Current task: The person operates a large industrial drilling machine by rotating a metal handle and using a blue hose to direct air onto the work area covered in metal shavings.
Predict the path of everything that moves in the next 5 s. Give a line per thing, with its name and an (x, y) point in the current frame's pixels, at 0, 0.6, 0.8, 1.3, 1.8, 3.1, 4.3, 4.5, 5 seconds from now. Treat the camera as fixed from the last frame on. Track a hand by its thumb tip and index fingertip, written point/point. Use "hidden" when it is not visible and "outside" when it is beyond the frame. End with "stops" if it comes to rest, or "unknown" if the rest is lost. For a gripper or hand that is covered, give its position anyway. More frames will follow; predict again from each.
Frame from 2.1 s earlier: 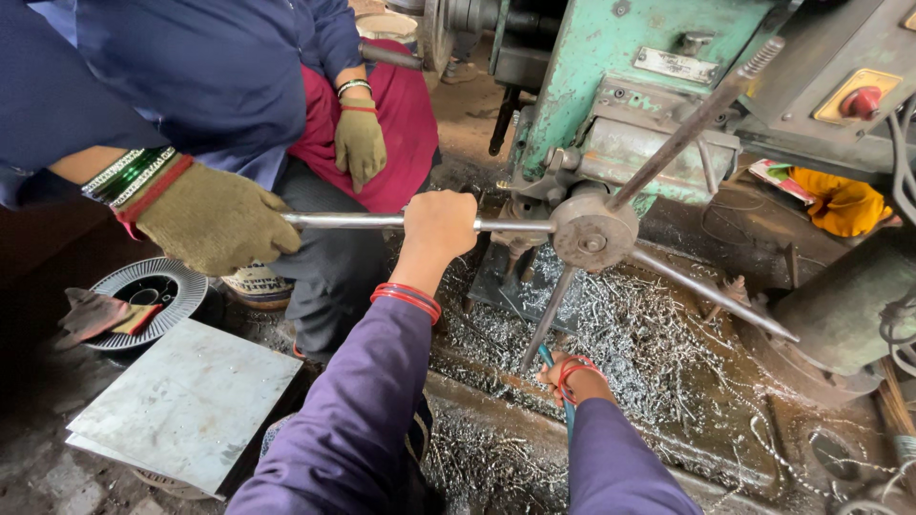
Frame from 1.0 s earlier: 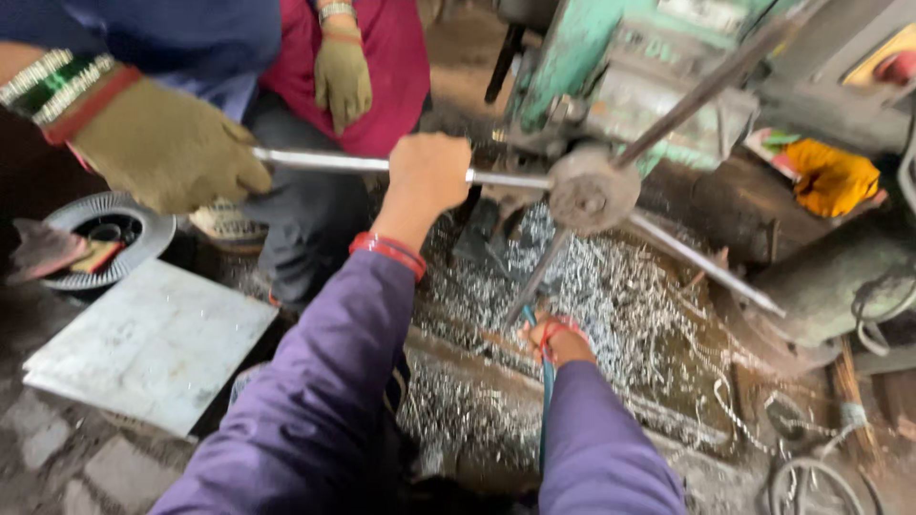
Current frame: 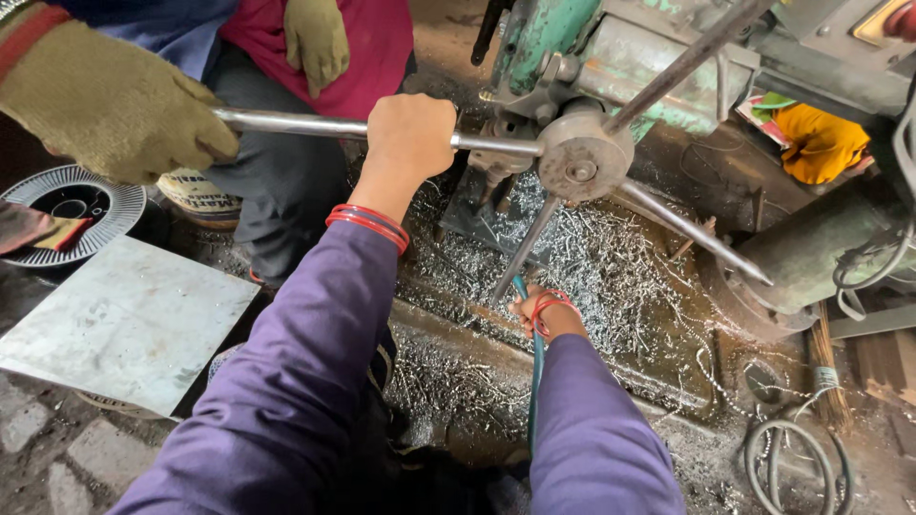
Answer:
left hand: (439, 139)/(439, 131) (440, 141)/(439, 133) (439, 143)/(439, 135) (438, 140)/(440, 133) (440, 143)/(440, 134) (436, 140)/(438, 131) (441, 150)/(413, 133) (441, 157)/(413, 136) (432, 160)/(425, 142)

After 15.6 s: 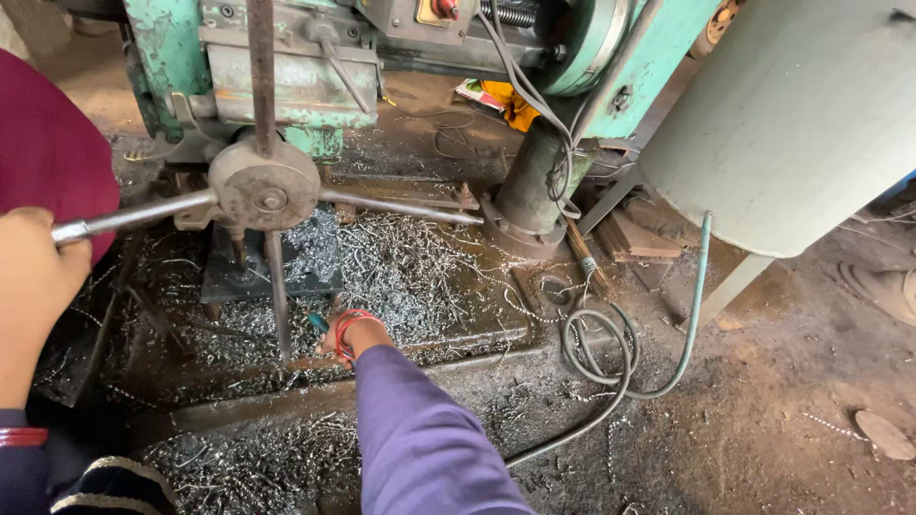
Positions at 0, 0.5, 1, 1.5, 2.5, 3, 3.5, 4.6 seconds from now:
blue hose: (332, 336) (334, 336) (334, 335) (336, 334) (376, 348) (369, 348) (379, 347) (369, 362)
left hand: (67, 232)/(50, 250) (67, 236)/(43, 247) (68, 237)/(42, 248) (75, 240)/(49, 247) (98, 241)/(83, 251) (104, 243)/(91, 248) (107, 235)/(97, 248) (102, 249)/(79, 254)
right hand: (321, 350)/(332, 352) (322, 351)/(333, 352) (322, 351)/(333, 352) (323, 349)/(334, 351) (343, 347)/(349, 337) (338, 349)/(346, 344) (344, 343)/(352, 336) (331, 353)/(339, 349)

